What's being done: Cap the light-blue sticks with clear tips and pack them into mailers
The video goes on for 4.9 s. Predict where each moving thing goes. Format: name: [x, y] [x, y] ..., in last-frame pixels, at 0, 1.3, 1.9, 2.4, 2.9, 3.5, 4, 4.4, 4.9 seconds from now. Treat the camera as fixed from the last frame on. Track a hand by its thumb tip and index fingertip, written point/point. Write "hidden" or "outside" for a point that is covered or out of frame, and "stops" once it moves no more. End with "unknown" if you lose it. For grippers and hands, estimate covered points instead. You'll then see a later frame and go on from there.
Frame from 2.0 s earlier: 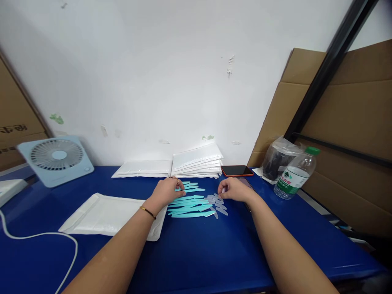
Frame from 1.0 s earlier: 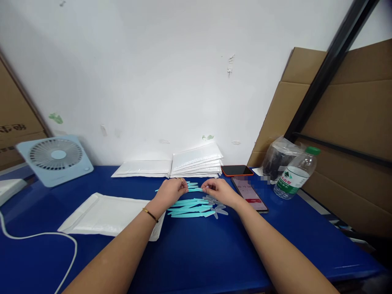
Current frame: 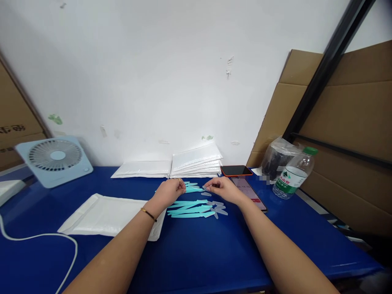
left hand: [184, 190]/[183, 191] [188, 190]/[185, 192] [188, 187]/[187, 184] [188, 199]/[185, 200] [186, 193]/[184, 193] [186, 192]/[184, 193] [188, 201]/[186, 197] [187, 198]/[186, 201] [189, 198]/[188, 197]
right hand: [207, 188]/[204, 188] [208, 188]/[206, 190] [205, 185]/[201, 184] [210, 201]/[210, 200] [208, 196]/[208, 196] [209, 194]/[209, 194] [218, 198]/[218, 198] [212, 200]/[212, 200] [212, 198]/[210, 198]

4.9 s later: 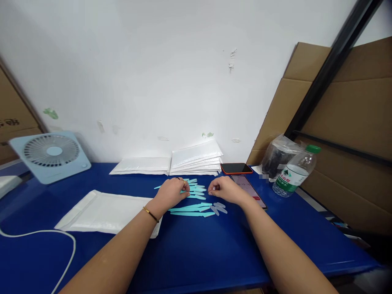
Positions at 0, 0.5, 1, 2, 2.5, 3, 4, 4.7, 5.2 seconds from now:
left hand: [189, 195]/[188, 194] [191, 201]/[189, 201] [188, 202]/[187, 202] [192, 207]/[190, 205] [190, 204]/[189, 203] [187, 204]/[186, 203] [190, 206]/[191, 209] [196, 187]/[194, 190] [186, 204]/[180, 180]
right hand: [212, 195]/[210, 196] [218, 201]/[215, 199] [219, 199]/[217, 200] [219, 212]/[219, 207] [218, 204]/[217, 204] [213, 205]/[212, 204] [218, 200]/[216, 197] [211, 178]/[211, 179] [208, 206]/[203, 181]

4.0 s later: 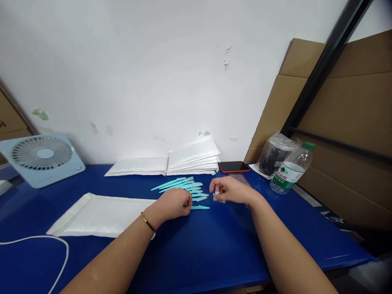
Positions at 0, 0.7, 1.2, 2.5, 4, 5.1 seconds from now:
white padded mailer: [103, 216] [103, 216] [103, 216] [103, 216] [151, 232] [176, 208]
bunch of light-blue sticks: [187, 189] [187, 189] [188, 191] [214, 246] [236, 258] hidden
left hand: [187, 207]/[188, 209] [192, 187]/[191, 190] [183, 204]/[178, 180] [217, 237]/[212, 230] [151, 273]/[153, 214] [186, 236]/[165, 194]
right hand: [215, 200]/[214, 196] [208, 178]/[208, 178] [206, 206]/[201, 180] [214, 263]/[221, 230] [239, 253]/[245, 249] [160, 214]/[156, 190]

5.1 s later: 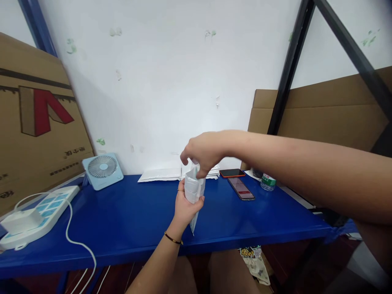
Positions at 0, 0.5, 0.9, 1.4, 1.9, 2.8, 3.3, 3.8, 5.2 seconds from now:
white padded mailer: [194, 194] [201, 201] [193, 178] [198, 161] [201, 158] stops
white padded mailer: [160, 174] [160, 174] [160, 174] [160, 174] [157, 173] [187, 169] [198, 165] [194, 160] [174, 187]
left hand: [202, 197]/[190, 179] [198, 190]/[195, 184] [176, 173]/[175, 168] [162, 181]/[162, 181] [158, 181]/[159, 182] [193, 159]/[183, 150] [203, 157]/[196, 154] [202, 151]/[193, 147] [155, 180]/[160, 174]
right hand: [197, 171]/[193, 167] [196, 169]/[192, 164] [200, 151]/[209, 155] [208, 152]/[212, 150] [173, 172]/[172, 172] [208, 181]/[201, 181] [209, 183]/[205, 185] unknown

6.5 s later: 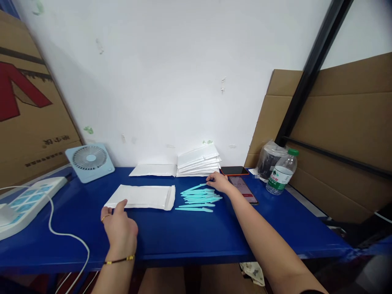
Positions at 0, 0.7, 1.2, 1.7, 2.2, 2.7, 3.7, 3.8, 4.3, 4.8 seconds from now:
right hand: [208, 184]/[208, 183] [206, 186]/[206, 186] [210, 189]/[211, 188] [212, 184]/[213, 183] [212, 186]/[213, 185] [211, 190]/[212, 190] [213, 196]/[213, 195] [213, 196]/[213, 196] [213, 187]/[214, 187] [212, 191]/[213, 190]

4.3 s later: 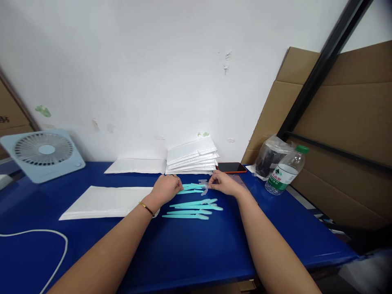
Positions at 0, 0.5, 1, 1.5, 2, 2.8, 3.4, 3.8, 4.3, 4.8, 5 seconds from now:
bunch of light-blue sticks: [193, 203] [193, 203] [193, 203] [193, 203] [193, 203] [193, 203] [193, 203] [193, 203] [193, 203] [193, 193] [196, 201]
left hand: [183, 188]/[180, 191] [187, 195]/[182, 195] [190, 199]/[186, 199] [191, 201]/[186, 199] [186, 194]/[183, 195] [182, 196]/[179, 197] [188, 206]/[185, 207] [183, 199]/[180, 200] [186, 215]/[183, 215] [197, 211]/[191, 188] [198, 218]/[192, 196]
right hand: [209, 188]/[210, 188] [208, 194]/[208, 192] [210, 198]/[210, 195] [215, 204]/[213, 199] [209, 194]/[209, 192] [213, 198]/[212, 198] [208, 212]/[209, 208] [209, 198]/[210, 196] [207, 218]/[208, 214] [209, 183]/[207, 184] [205, 188]/[204, 186]

